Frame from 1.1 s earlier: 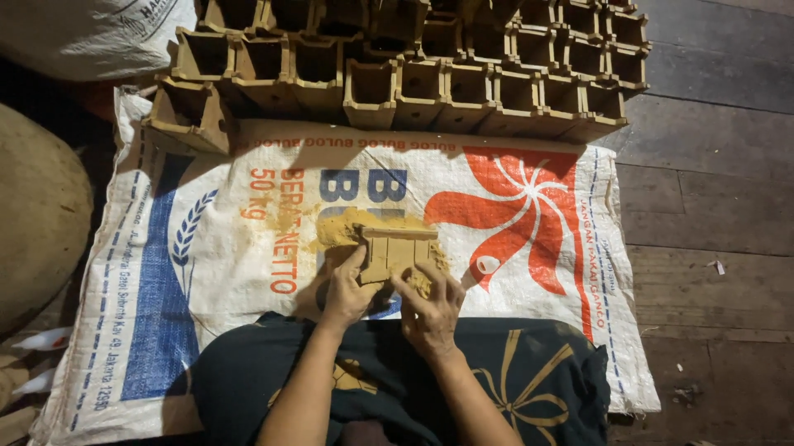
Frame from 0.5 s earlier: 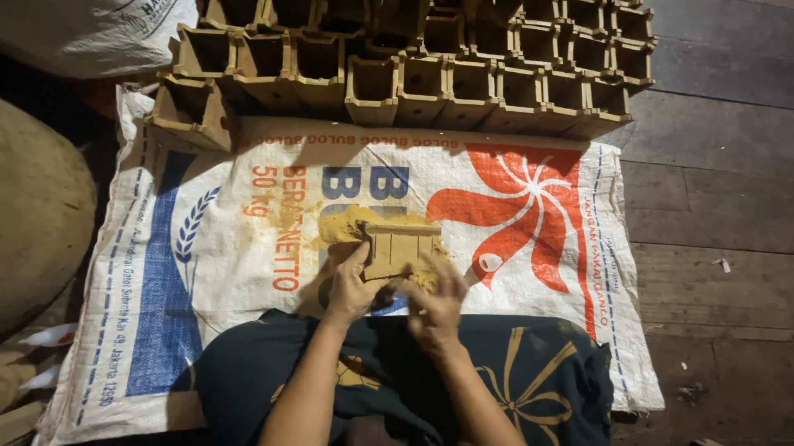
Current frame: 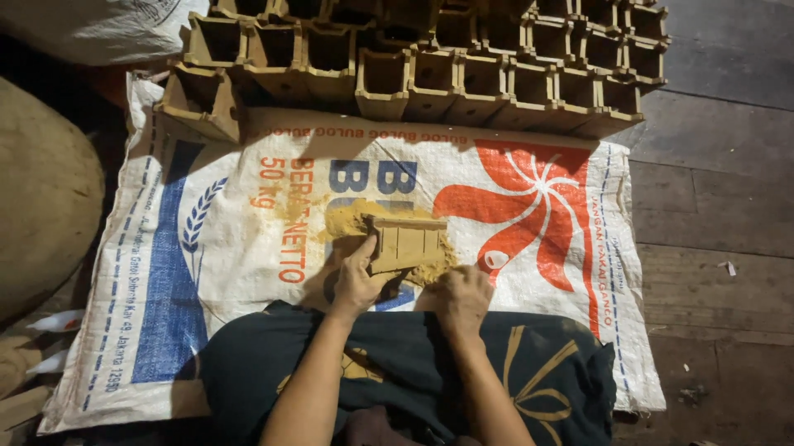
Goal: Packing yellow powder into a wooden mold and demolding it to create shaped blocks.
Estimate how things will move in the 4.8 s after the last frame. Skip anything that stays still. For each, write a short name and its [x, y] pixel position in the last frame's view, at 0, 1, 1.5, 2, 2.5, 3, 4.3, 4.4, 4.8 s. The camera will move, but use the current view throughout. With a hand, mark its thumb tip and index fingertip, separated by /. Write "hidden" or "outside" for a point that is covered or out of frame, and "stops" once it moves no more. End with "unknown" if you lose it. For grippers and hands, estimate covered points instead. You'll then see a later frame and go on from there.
small white squeeze bottle: [495, 261] [495, 261] [496, 261] [430, 285] [398, 285] [393, 288] [392, 294] stops
left hand: [394, 269]/[376, 227] [389, 268]/[382, 228] [400, 271]/[378, 233] [396, 272]/[372, 238] [375, 270]/[370, 237] [384, 269]/[375, 236] [392, 268]/[378, 238] stops
right hand: [437, 283]/[443, 283] [397, 280]/[387, 273] [485, 269]/[505, 257] [428, 298]/[432, 269] [407, 298]/[410, 276] [404, 299]/[405, 278] [402, 302]/[399, 284] stops

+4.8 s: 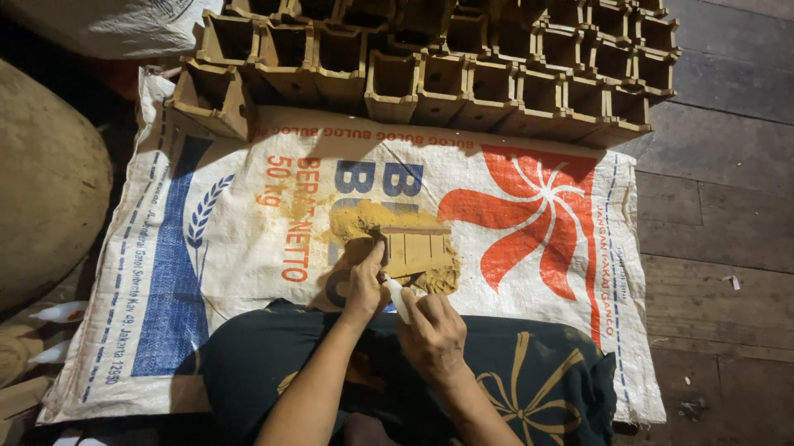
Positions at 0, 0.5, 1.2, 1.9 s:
small white squeeze bottle: [397, 297] [408, 295] [421, 291] [434, 290]
right hand: [404, 306]/[403, 287] [413, 302]/[414, 284] [424, 297]/[427, 280] [435, 293]/[440, 280]

